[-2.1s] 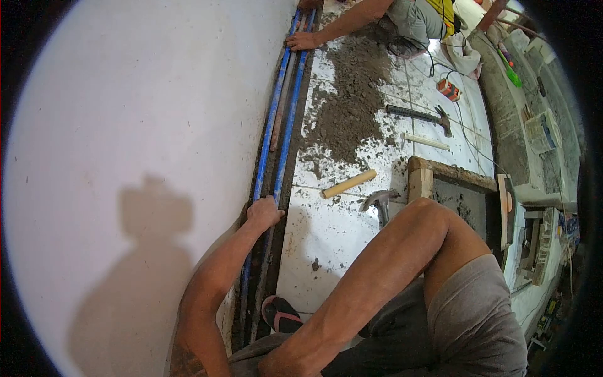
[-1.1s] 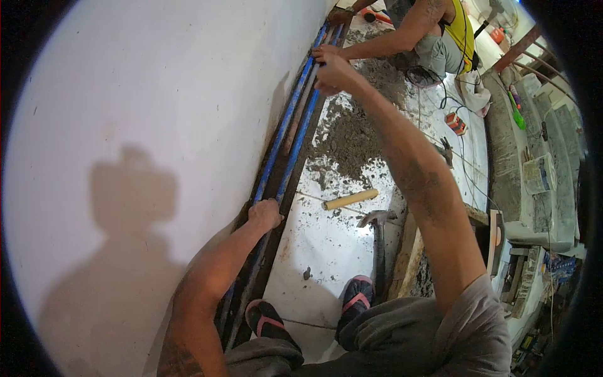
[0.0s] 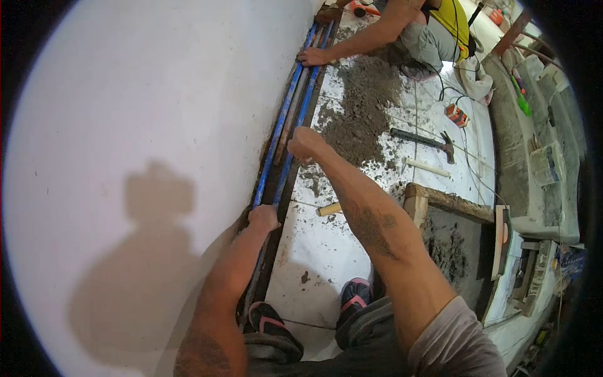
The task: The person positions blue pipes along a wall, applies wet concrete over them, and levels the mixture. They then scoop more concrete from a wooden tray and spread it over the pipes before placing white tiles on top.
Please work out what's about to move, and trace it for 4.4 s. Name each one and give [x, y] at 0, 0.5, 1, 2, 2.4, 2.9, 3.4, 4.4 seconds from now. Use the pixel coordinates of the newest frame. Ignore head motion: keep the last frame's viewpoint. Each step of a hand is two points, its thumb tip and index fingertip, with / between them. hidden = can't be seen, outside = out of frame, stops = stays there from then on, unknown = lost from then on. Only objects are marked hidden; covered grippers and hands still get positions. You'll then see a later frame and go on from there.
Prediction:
right hand: [298, 148]/[303, 152] [298, 147]/[303, 152] [293, 144]/[299, 149] [291, 142]/[295, 146] [294, 142]/[295, 145] [292, 142]/[293, 145] stops

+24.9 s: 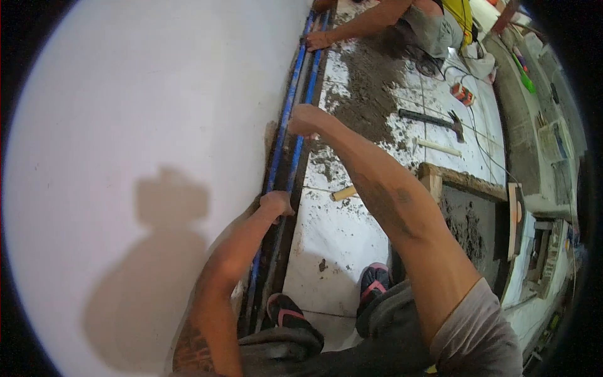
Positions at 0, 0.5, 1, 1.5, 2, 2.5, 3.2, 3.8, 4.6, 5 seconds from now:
blue pipe: [295, 162] [294, 167] [295, 169] [295, 170] [294, 167] [295, 168] [294, 173] [304, 110] [302, 121] [307, 116]
blue pipe: [275, 160] [278, 163] [279, 166] [280, 166] [280, 163] [282, 163] [282, 165] [307, 105] [304, 117] [280, 185]
left hand: [293, 213]/[284, 203] [292, 214]/[281, 213] [293, 213]/[282, 212] [294, 212]/[285, 210] [293, 212]/[280, 214] [295, 212]/[281, 212] [294, 212]/[282, 215] [283, 209]/[272, 202] stops
right hand: [299, 130]/[303, 130] [298, 129]/[304, 133] [295, 130]/[301, 135] [292, 129]/[301, 133] [290, 132]/[289, 126] [288, 126]/[291, 126] [284, 125]/[284, 123] [289, 148]/[291, 141] [303, 178]/[303, 168] [300, 168]/[300, 159]

